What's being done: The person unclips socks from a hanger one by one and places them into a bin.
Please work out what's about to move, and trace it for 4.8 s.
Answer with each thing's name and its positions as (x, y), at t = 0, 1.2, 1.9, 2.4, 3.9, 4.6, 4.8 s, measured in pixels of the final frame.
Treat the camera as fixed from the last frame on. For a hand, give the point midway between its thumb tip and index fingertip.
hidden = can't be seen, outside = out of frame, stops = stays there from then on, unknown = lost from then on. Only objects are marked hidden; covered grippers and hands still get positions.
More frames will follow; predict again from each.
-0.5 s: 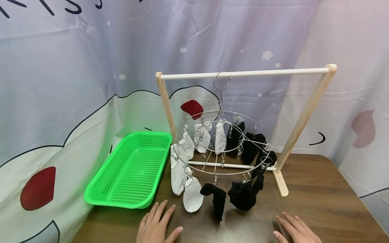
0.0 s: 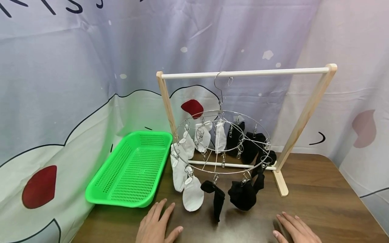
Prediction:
black sock: (216, 198) (216, 198) (216, 198) (216, 198) (227, 212) (225, 216) (215, 218)
left hand: (179, 216) (206, 171) (209, 172) (213, 197) (225, 200) (222, 208) (211, 206)
right hand: (276, 227) (281, 203) (235, 174) (235, 173) (224, 187) stops

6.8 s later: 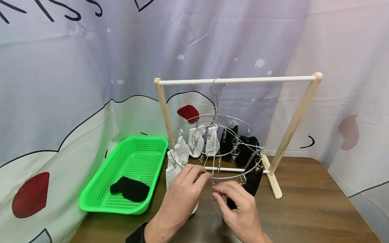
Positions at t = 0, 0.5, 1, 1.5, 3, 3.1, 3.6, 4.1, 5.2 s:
black sock: (232, 202) (232, 202) (232, 202) (232, 202) (224, 219) (223, 219) (221, 223) (207, 226) (130, 192)
left hand: (206, 178) (199, 177) (194, 178) (204, 202) (226, 204) (226, 203) (224, 209) (209, 216) (123, 166)
right hand: (215, 193) (233, 188) (243, 176) (245, 177) (236, 186) (234, 190) (219, 194) (221, 194) (224, 192)

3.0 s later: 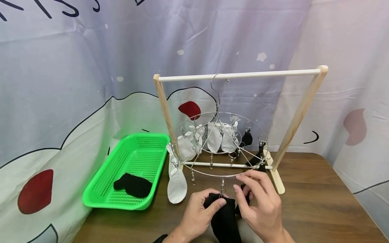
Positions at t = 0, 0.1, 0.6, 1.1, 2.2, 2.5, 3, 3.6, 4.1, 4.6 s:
black sock: (224, 218) (223, 218) (221, 222) (207, 226) (130, 190) stops
left hand: (227, 201) (227, 201) (226, 206) (211, 213) (125, 164) (183, 172) (204, 175) (194, 172) (192, 169) (210, 200)
right hand: (237, 184) (235, 188) (220, 192) (222, 192) (225, 190) (220, 190) (224, 190) (251, 173) (244, 175) (239, 178)

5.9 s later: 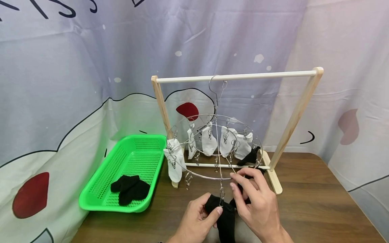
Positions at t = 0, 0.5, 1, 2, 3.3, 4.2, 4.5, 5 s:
round metal clip hanger: (217, 146) (217, 145) (218, 145) (219, 146) (218, 146) (219, 148) (221, 146) (227, 145)
black sock: (224, 217) (226, 219) (228, 220) (135, 181) (134, 190) stops
left hand: (222, 211) (224, 211) (225, 215) (122, 172) (217, 179) (208, 181) (207, 177) (210, 207)
right hand: (234, 181) (224, 193) (227, 195) (228, 196) (225, 196) (255, 174) (251, 177) (241, 180)

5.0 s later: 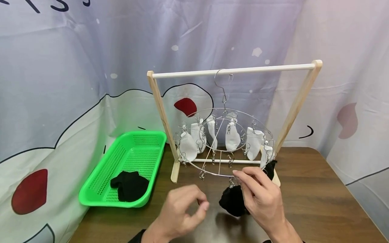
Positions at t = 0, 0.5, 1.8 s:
black sock: (233, 201) (228, 207) (224, 216)
left hand: (207, 202) (224, 196) (226, 203)
right hand: (238, 176) (234, 179) (229, 185)

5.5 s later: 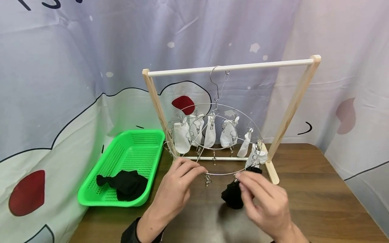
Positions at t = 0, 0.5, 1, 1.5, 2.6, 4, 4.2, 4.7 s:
black sock: (233, 194) (233, 194) (233, 194) (218, 199) (216, 214) (149, 182) (132, 175) (127, 177)
left hand: (195, 174) (186, 169) (200, 196) (214, 194) (221, 208) (142, 176) (122, 170) (108, 167)
right hand: (240, 182) (248, 170) (241, 172) (235, 175) (220, 184) (223, 187) stops

